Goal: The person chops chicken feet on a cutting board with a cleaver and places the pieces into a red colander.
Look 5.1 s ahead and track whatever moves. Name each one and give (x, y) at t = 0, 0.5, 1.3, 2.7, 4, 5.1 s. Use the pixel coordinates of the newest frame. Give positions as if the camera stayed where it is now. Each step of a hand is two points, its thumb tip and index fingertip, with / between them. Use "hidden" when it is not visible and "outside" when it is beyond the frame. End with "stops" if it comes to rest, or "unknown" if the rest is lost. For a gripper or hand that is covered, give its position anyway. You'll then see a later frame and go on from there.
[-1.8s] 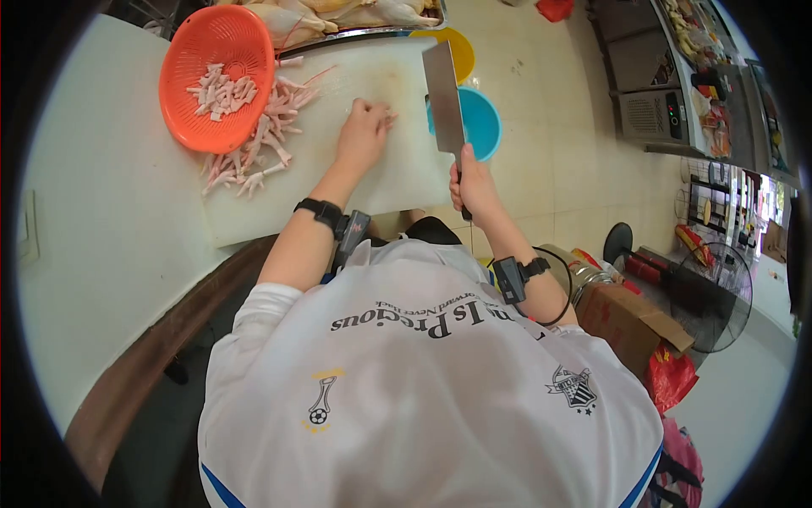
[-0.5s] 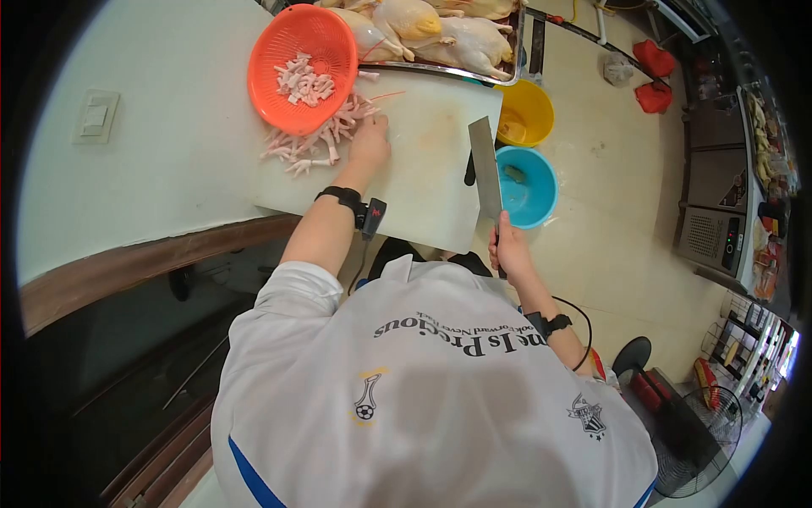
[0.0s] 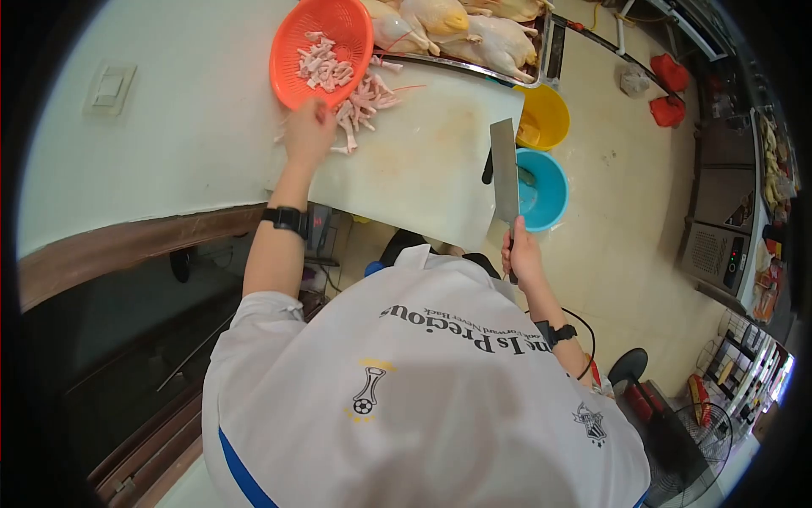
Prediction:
steel cleaver: (505, 174) (489, 169) (460, 94) (478, 113) (471, 159) (459, 131)
raw chicken foot: (335, 150) (399, 143) (416, 158) (419, 159) (427, 178) (432, 166)
left hand: (335, 120)/(320, 98) (381, 147)/(377, 142) (397, 168)/(394, 165) (409, 179)/(402, 176) (410, 172)/(412, 167) (432, 155)/(428, 149)
right hand: (521, 216)/(509, 246) (508, 216)/(497, 247) (457, 144)/(443, 177) (460, 162)/(442, 192) (475, 210)/(459, 240) (458, 175)/(444, 201)

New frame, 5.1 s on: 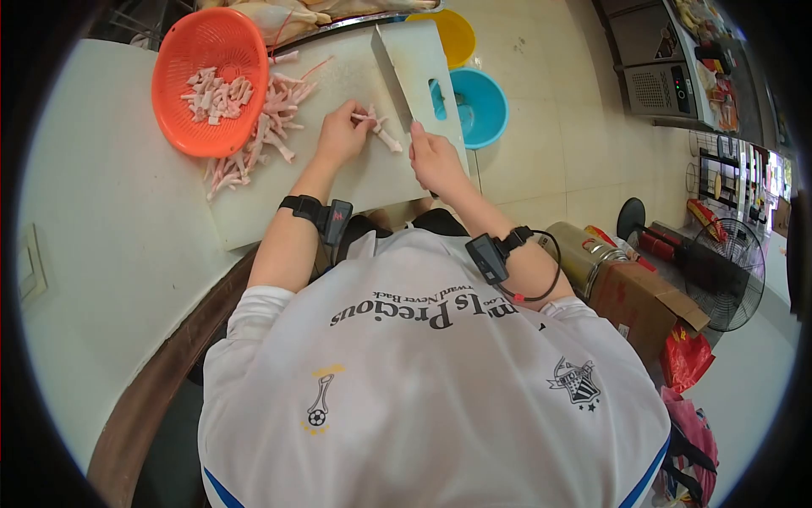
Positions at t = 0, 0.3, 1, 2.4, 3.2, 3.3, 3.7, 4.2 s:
steel cleaver: (393, 83) (373, 84) (415, 100) (397, 100) (367, 94) (381, 116) (369, 93) (356, 39)
raw chicken foot: (381, 131) (375, 126) (359, 116) (371, 127) stops
left hand: (373, 121)/(366, 117) (371, 121)/(363, 120) (358, 127)/(345, 115) (358, 143)/(353, 136) (356, 146)/(355, 147) stops
right hand: (415, 125)/(413, 158) (390, 126)/(393, 151) (441, 148)/(441, 182) (425, 151)/(420, 180) (390, 145)/(396, 172) (406, 157)/(410, 186) (389, 132)/(392, 165) (382, 102)/(380, 137)

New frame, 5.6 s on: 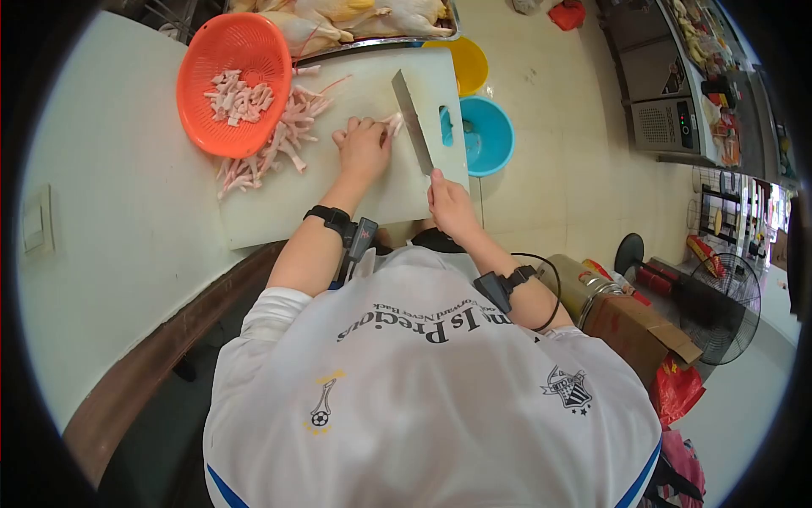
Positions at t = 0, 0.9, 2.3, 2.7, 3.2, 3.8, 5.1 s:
steel cleaver: (414, 123) (383, 98) (392, 96) (402, 116) (420, 99) (472, 133) (442, 115)
raw chicken foot: (391, 126) (347, 147) (349, 134) (349, 134) (349, 134) (349, 134) (408, 163)
left hand: (388, 138)/(384, 133) (360, 166)/(351, 154) (388, 147)/(384, 129) (391, 148)/(391, 136) (281, 105)/(264, 91) (287, 92)/(277, 76) (422, 162)/(417, 152)
right hand: (436, 171)/(433, 204) (399, 141)/(401, 170) (407, 132)/(408, 166) (421, 153)/(422, 191) (446, 142)/(439, 179) (497, 171)/(486, 203) (428, 170)/(436, 177)

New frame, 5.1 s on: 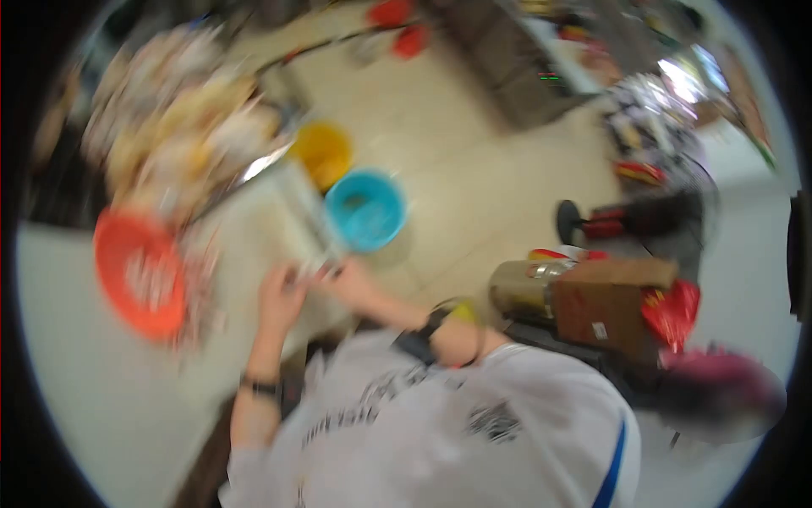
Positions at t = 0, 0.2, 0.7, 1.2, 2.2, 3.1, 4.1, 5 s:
steel cleaver: (304, 226) (298, 213) (289, 220) (229, 221) (242, 256) (241, 245) (263, 268) (438, 210)
raw chicken foot: (291, 287) (300, 288) (263, 265) (261, 272) (262, 280) (264, 278) (260, 286) (360, 189)
left hand: (304, 278)/(297, 272) (304, 289)/(302, 281) (266, 272)/(259, 269) (260, 291)/(248, 282) (263, 287)/(260, 281) (267, 287)/(260, 276) (263, 287)/(258, 289) (361, 192)/(358, 191)
right hand: (314, 281)/(326, 281) (306, 273)/(318, 273) (309, 267)/(320, 275) (270, 261)/(288, 290) (277, 265)/(300, 292) (274, 260)/(292, 291) (298, 283)/(320, 315) (455, 244)/(447, 271)

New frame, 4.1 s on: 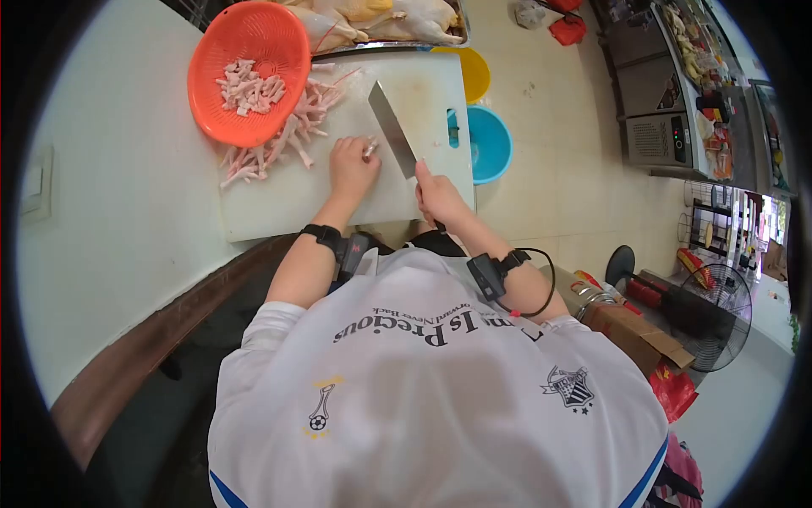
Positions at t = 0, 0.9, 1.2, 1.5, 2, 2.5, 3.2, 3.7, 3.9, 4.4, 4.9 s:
steel cleaver: (393, 131) (563, 178) (554, 176) (537, 170) (521, 159) (510, 160) (447, 122) (413, 83) (394, 112) (413, 95) (417, 144)
raw chicken foot: (370, 149) (515, 119) (488, 95) (388, 129) hidden hidden hidden hidden hidden hidden hidden
raw chicken foot: (298, 149) (298, 149) (298, 149) (298, 149) (295, 147) (292, 146) (394, 150) (386, 157) (386, 158) (388, 166) (359, 153)
left hand: (372, 152)/(365, 151) (516, 121)/(512, 119) (486, 97)/(490, 92) (383, 132)/(384, 119) (356, 95)/(347, 87) (313, 157)/(297, 163) (378, 165)/(376, 158) (371, 171)/(370, 166) (370, 171)/(369, 167) (363, 171)/(372, 164) (349, 170)/(349, 166)
right hand: (422, 163)/(422, 204) (562, 215)/(544, 234) (554, 211)/(537, 232) (544, 205)/(531, 230) (533, 195)/(522, 222) (526, 196)/(517, 223) (479, 168)/(470, 198) (431, 134)/(422, 169) (413, 153)/(413, 179) (433, 150)/(428, 187) (437, 185)/(438, 219)

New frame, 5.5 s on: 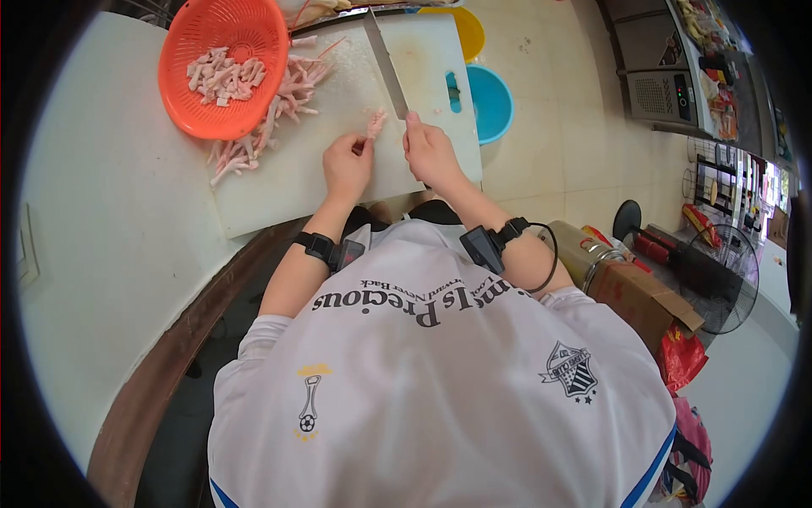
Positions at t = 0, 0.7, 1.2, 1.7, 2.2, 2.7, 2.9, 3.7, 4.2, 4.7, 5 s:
steel cleaver: (387, 67) (401, 91) (396, 107) (403, 91) (398, 92) (380, 74) (384, 97) (426, 104) (430, 112) (462, 103) (518, 95)
raw chicken foot: (374, 127) (377, 128) (376, 128) (380, 139) (390, 141) (391, 134) (392, 138) (356, 126) (339, 117) (354, 104) (386, 94)
left hand: (370, 140)/(365, 144) (375, 141)/(368, 145) (377, 140)/(369, 143) (370, 125)/(375, 109) (378, 134)/(378, 126) (381, 132)/(377, 127) (379, 132)/(377, 129) (358, 130)/(340, 119) (335, 130)/(328, 123) (353, 118)/(342, 114) (376, 107)/(366, 99)
right hand: (411, 113)/(410, 151) (415, 135)/(414, 172) (412, 152)/(415, 181) (432, 135)/(428, 172) (421, 141)/(419, 175) (408, 123)/(407, 156) (410, 134)/(414, 160) (453, 152)/(448, 189) (459, 150)/(457, 185) (484, 143)/(473, 178) (534, 140)/(520, 170)

